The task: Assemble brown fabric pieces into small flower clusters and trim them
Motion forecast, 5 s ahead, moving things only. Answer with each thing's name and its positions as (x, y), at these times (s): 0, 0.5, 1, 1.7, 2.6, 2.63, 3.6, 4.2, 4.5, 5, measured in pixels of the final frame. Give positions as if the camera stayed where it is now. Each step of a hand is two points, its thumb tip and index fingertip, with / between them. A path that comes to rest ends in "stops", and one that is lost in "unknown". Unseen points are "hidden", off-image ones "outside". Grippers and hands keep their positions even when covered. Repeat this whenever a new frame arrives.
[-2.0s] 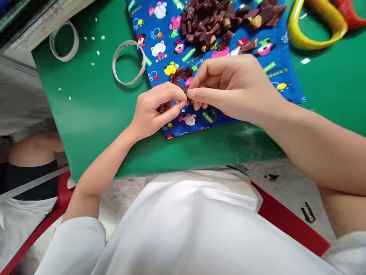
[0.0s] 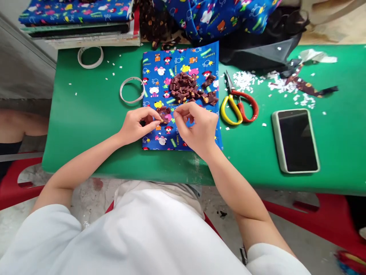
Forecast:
red and yellow scissors: (236, 103) (236, 103) (236, 103) (236, 103) (236, 103) (236, 103) (241, 89) (189, 114) (187, 115) (185, 114)
thin white tape roll: (132, 90) (132, 90) (132, 90) (132, 90) (132, 90) (132, 90) (132, 88) (139, 83) (151, 91) (156, 89)
small brown fabric piece: (162, 121) (170, 103) (174, 114) (168, 117) hidden hidden hidden hidden hidden hidden
left hand: (159, 123)/(159, 122) (175, 105)/(160, 108) (159, 112)/(160, 111) (161, 117)/(166, 117) (157, 114)/(161, 113) (157, 115)/(162, 113) (131, 103)/(131, 100) (144, 92)/(143, 95) (149, 95)/(152, 102) (159, 106)/(159, 110)
right hand: (176, 114)/(174, 116) (168, 108)/(173, 107) (177, 117)/(174, 120) (173, 121)/(168, 124) (187, 112)/(179, 105) (194, 107)/(186, 98) (238, 102)/(250, 86) (184, 118)/(199, 117) (181, 122)/(193, 116) (179, 120)/(192, 114)

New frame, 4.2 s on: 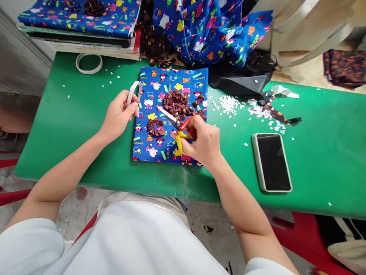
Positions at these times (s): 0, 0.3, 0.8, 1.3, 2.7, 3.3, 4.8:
red and yellow scissors: (180, 128) (179, 129) (176, 128) (173, 132) (179, 127) (175, 130) (210, 105)
thin white tape roll: (135, 94) (146, 103) (151, 103) (153, 106) (123, 106) stops
left hand: (139, 103)/(138, 106) (143, 107)/(146, 114) (152, 119)/(152, 122) (152, 120)/(153, 122) (142, 109)/(146, 109) (147, 119)/(148, 120) (149, 118)/(148, 120)
right hand: (175, 133)/(189, 133) (172, 136)/(184, 131) (171, 133)/(183, 129) (171, 134)/(179, 135) (174, 129)/(190, 132) (173, 131)/(187, 133) (208, 111)/(213, 108)

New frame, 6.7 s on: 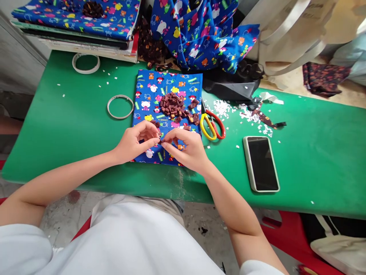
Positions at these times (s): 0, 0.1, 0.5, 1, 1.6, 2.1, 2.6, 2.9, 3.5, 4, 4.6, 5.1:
left hand: (160, 142)/(156, 136) (160, 141)/(155, 137) (161, 139)/(152, 134) (161, 144)/(154, 138) (160, 139)/(157, 141) (158, 140)/(156, 143) (157, 142)/(155, 145) (157, 145)/(158, 142) (155, 144)/(156, 148) (156, 144)/(159, 147) (155, 147)/(154, 151) (156, 146)/(154, 151)
right hand: (162, 143)/(165, 146) (163, 143)/(165, 146) (160, 148)/(163, 146) (162, 140)/(162, 143) (164, 139)/(164, 144) (162, 141)/(161, 146) (162, 143)/(161, 148) (163, 144)/(163, 149) (160, 144)/(160, 151) (159, 142)/(163, 151) stops

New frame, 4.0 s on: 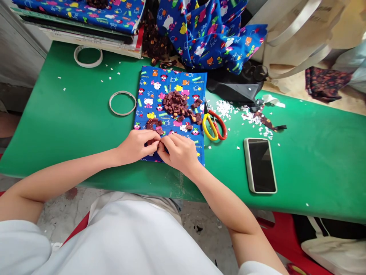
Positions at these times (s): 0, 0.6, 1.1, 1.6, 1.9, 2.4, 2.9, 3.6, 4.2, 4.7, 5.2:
right hand: (161, 141)/(165, 150) (163, 143)/(165, 155) (165, 143)/(165, 153) (165, 144)/(165, 153) (165, 140)/(164, 146) (165, 142)/(166, 149) (166, 144)/(166, 151) (163, 144)/(162, 151) (165, 144)/(168, 151) (165, 140)/(167, 146) (164, 141)/(164, 142)

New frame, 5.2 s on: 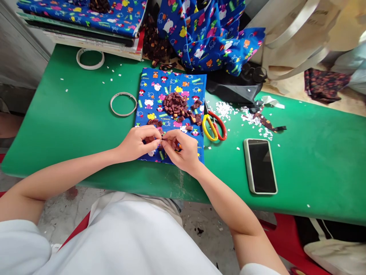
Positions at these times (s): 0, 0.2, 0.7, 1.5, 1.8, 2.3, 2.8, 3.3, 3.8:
small brown fabric piece: (162, 140) (161, 141) (161, 137) (162, 136) (163, 134) (171, 128) (163, 127) hidden hidden
left hand: (160, 141)/(158, 145) (160, 141)/(158, 145) (160, 140)/(158, 142) (161, 140)/(153, 136) (163, 140)/(152, 136) (159, 138)/(157, 135) (151, 129)/(153, 129) stops
right hand: (164, 142)/(164, 142) (164, 141)/(164, 145) (217, 106)/(217, 111) (210, 109)/(205, 116) (161, 143)/(163, 139) (172, 131)/(171, 132) (167, 127)/(165, 129) (165, 128)/(165, 133) (162, 130)/(162, 132)

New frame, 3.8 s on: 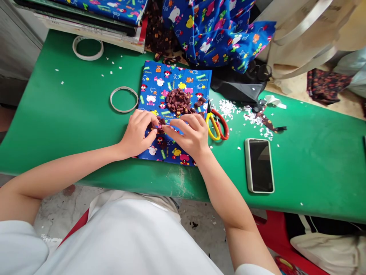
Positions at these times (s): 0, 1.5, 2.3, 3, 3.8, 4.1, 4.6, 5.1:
right hand: (164, 127)/(163, 130) (167, 123)/(165, 125) (172, 126)/(163, 124) (165, 126)/(168, 129) (163, 129)/(166, 131) (166, 129)/(167, 128) (172, 126)/(169, 127) (181, 116)/(177, 119)

